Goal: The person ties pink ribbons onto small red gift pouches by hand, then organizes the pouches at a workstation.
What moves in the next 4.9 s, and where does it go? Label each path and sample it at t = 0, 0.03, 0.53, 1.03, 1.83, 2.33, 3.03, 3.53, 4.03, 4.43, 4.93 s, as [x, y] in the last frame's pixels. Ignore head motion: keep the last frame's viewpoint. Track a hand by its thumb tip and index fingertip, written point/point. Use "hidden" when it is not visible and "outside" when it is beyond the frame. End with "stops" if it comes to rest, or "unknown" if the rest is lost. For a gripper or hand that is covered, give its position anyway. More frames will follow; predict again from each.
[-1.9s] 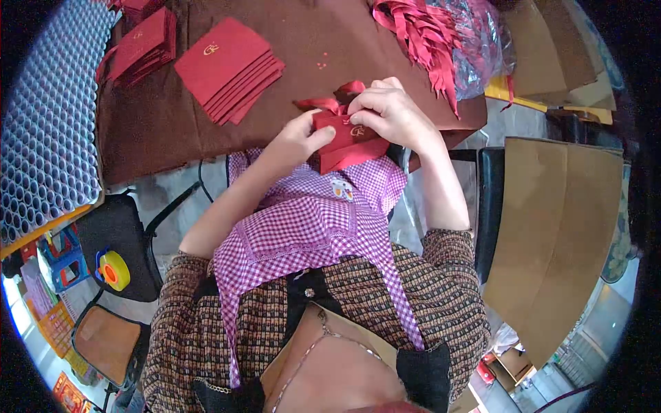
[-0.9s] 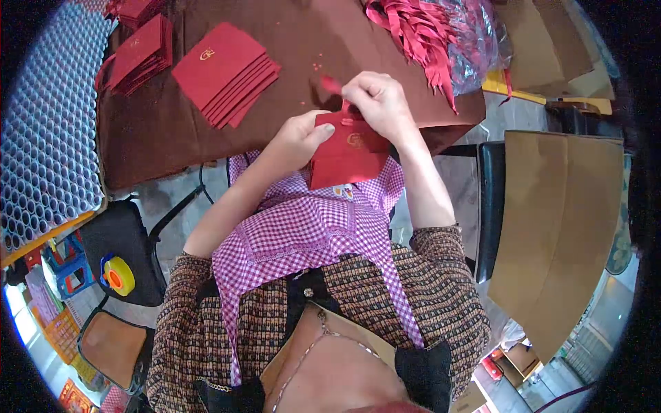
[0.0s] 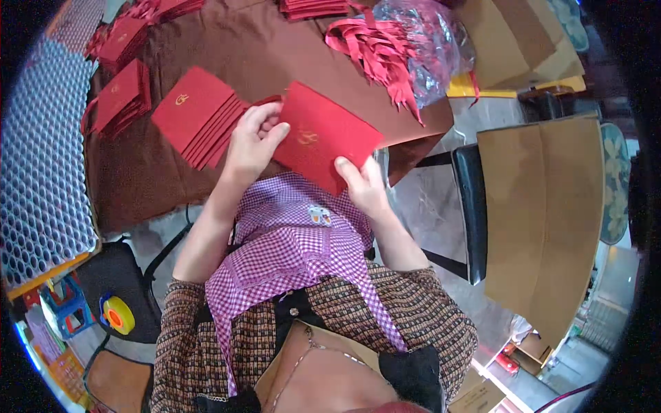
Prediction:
red gift pouch with gold logo: [322, 140] [320, 142] [301, 141] [301, 141] [299, 144] [296, 145] [291, 149] [294, 162] [297, 158] [300, 162] [307, 165]
pink satin ribbon: [264, 101] [265, 102] hidden hidden [236, 126] [235, 126] [238, 124] [234, 161] hidden hidden hidden
pink satin ribbon: hidden hidden [410, 107] [379, 111] [365, 129] [361, 129] [355, 131] [361, 135] [370, 134] [377, 132] [349, 156]
left hand: [283, 125]/[279, 110] [283, 127]/[277, 111] [273, 119]/[275, 111] [278, 127]/[278, 113] [280, 124]/[278, 113] [282, 124]/[279, 113] [281, 124]/[276, 111] [277, 123]/[276, 119] [285, 117]/[287, 115] [271, 129]/[282, 119] [284, 137]/[291, 135]
right hand: [335, 164]/[334, 138] [334, 163]/[332, 138] [416, 120]/[422, 118] [339, 130]/[329, 114] [299, 116]/[299, 110] [296, 113]/[296, 109] [289, 116]/[294, 115] [287, 117]/[293, 116] [290, 115]/[297, 116] [294, 116]/[280, 110] [302, 124]/[294, 118]

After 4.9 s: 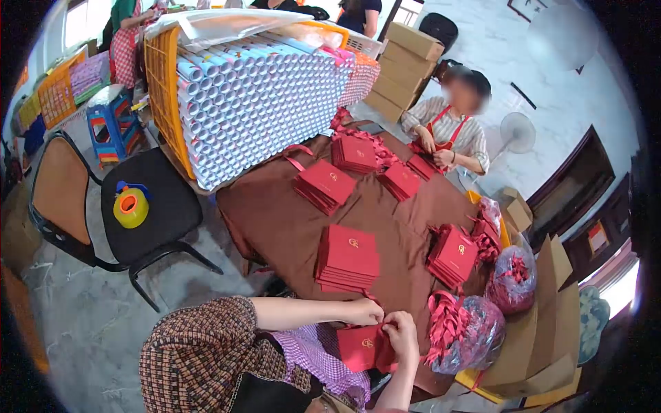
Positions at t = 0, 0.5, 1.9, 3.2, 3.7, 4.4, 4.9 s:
red gift pouch with gold logo: [366, 346] [359, 349] [379, 348] [380, 351] [377, 348] [374, 348] [381, 342]
pink satin ribbon: hidden hidden [378, 312] [371, 301] stops
pink satin ribbon: [390, 361] [382, 351] [404, 346] [402, 346] [400, 342] [413, 344] [403, 330]
left hand: [373, 323]/[375, 325] [374, 326]/[376, 325] [392, 294]/[400, 289] [376, 331]/[376, 325] [369, 323]/[369, 319] [365, 321]/[367, 320] [372, 322]/[375, 319]
right hand: [388, 326]/[389, 320] [384, 333]/[385, 326] [407, 337]/[406, 337] [408, 333]/[407, 326] [414, 362]/[420, 357] [437, 369]/[441, 357] [391, 342]/[395, 336]

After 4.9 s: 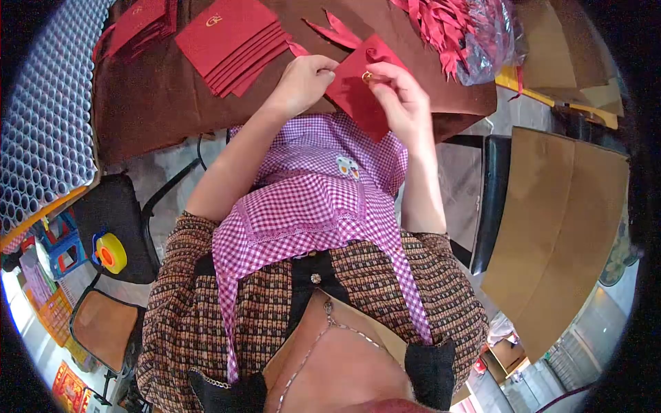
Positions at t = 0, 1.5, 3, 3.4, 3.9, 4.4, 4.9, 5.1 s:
red gift pouch with gold logo: [367, 88] [382, 66] [364, 121] [366, 126] [367, 130] [367, 130] [362, 131] [368, 130]
pink satin ribbon: [299, 50] [301, 54] [323, 46] [323, 52] [330, 55] [338, 62] [344, 64] [352, 69]
pink satin ribbon: [376, 58] [371, 57] [365, 123] [360, 129] [356, 115] [357, 122] [357, 114] [374, 86]
left hand: [330, 73]/[333, 66] [337, 79]/[342, 68] [349, 94]/[351, 83] [352, 100]/[362, 93] [352, 105]/[353, 91] [353, 105]/[351, 94] stops
right hand: [375, 86]/[373, 73] [353, 84]/[362, 83] [372, 81]/[369, 80] [368, 85]/[364, 84] [364, 93]/[366, 93] [362, 96]/[365, 97] [367, 85]/[370, 87] [403, 35]/[397, 39]

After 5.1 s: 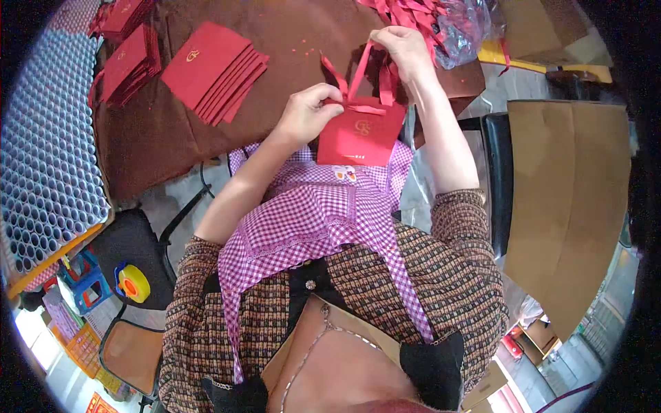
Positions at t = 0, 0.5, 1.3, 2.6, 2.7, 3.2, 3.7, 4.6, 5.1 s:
red gift pouch with gold logo: [360, 132] [359, 131] [328, 27] outside outside outside outside outside hidden
red gift pouch with gold logo: [206, 64] [206, 64] [206, 64] [209, 58] [209, 58] [211, 62] [259, 64] [329, 104] [328, 105]
pink satin ribbon: [335, 75] [328, 75] hidden outside outside outside outside hidden hidden
pink satin ribbon: [360, 88] [363, 103] hidden outside outside outside outside hidden hidden
pink satin ribbon: hidden hidden hidden hidden hidden hidden [418, 37] [377, 40] [378, 53]
left hand: [338, 110]/[338, 102] [330, 108]/[331, 98] [262, 22]/[261, 13] [189, 58]/[174, 54] [191, 56]/[175, 52] [183, 57]/[167, 47] [223, 49]/[222, 32] [304, 85]/[303, 71] [305, 89]/[305, 73]
right hand: [370, 32]/[367, 37] [387, 73]/[406, 86] [378, 35]/[348, 17] [314, 10]/outside [354, 15]/[350, 6] [395, 27]/[404, 24] [433, 24]/[425, 9] [343, 65]/[342, 59] [327, 73]/[328, 70]

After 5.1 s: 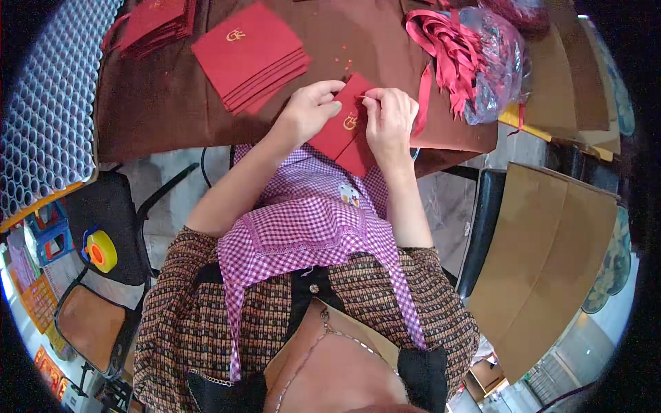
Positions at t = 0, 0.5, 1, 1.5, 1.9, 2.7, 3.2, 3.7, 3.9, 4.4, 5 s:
pink satin ribbon: [423, 98] [420, 105] [419, 106] [413, 110] [415, 110] [413, 115] [417, 113] [416, 115] [415, 115] [414, 118] [399, 134]
right hand: [368, 100]/[371, 97] [359, 102]/[362, 99] [356, 100]/[361, 100] [352, 100]/[358, 102] [357, 102]/[363, 101] [352, 105]/[356, 105] [359, 102]/[364, 102] [357, 105]/[359, 103] [354, 103]/[360, 102] [354, 98]/[353, 86] [360, 89]/[351, 79]

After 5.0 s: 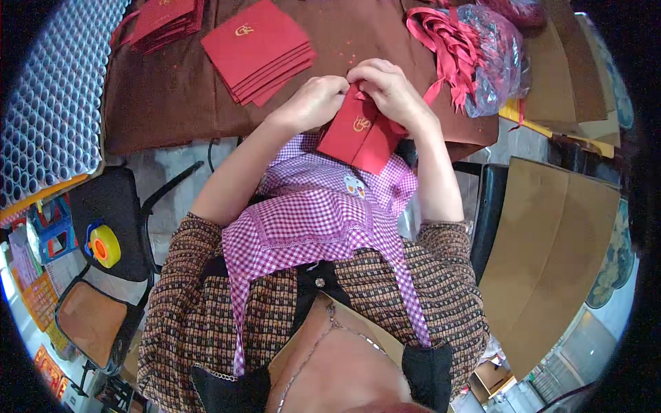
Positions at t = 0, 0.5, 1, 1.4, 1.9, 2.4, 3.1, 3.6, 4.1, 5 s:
red gift pouch with gold logo: [360, 129] [362, 133] [366, 132] [370, 132] [363, 132] [358, 132] [363, 124] [368, 116] [376, 113] [359, 142]
pink satin ribbon: [403, 124] [382, 107] [383, 106] [395, 112] [397, 111] [370, 105] [377, 102] [377, 102] [377, 104] [358, 104]
left hand: [341, 96]/[345, 92] [323, 76]/[326, 76] [320, 84]/[320, 64] [340, 119]/[337, 103] [325, 114]/[327, 108] [323, 117]/[330, 105] [330, 114]/[337, 103] [332, 113]/[338, 103] [336, 115]/[343, 110] [348, 138]/[351, 122]
right hand: [364, 80]/[355, 72] [386, 92]/[384, 88] [390, 92]/[385, 84] [440, 89]/[446, 100] [461, 93]/[461, 87] [368, 124]/[366, 119] [351, 124]/[356, 125] [347, 124]/[354, 126] [346, 123]/[355, 128] [371, 127]/[369, 119]

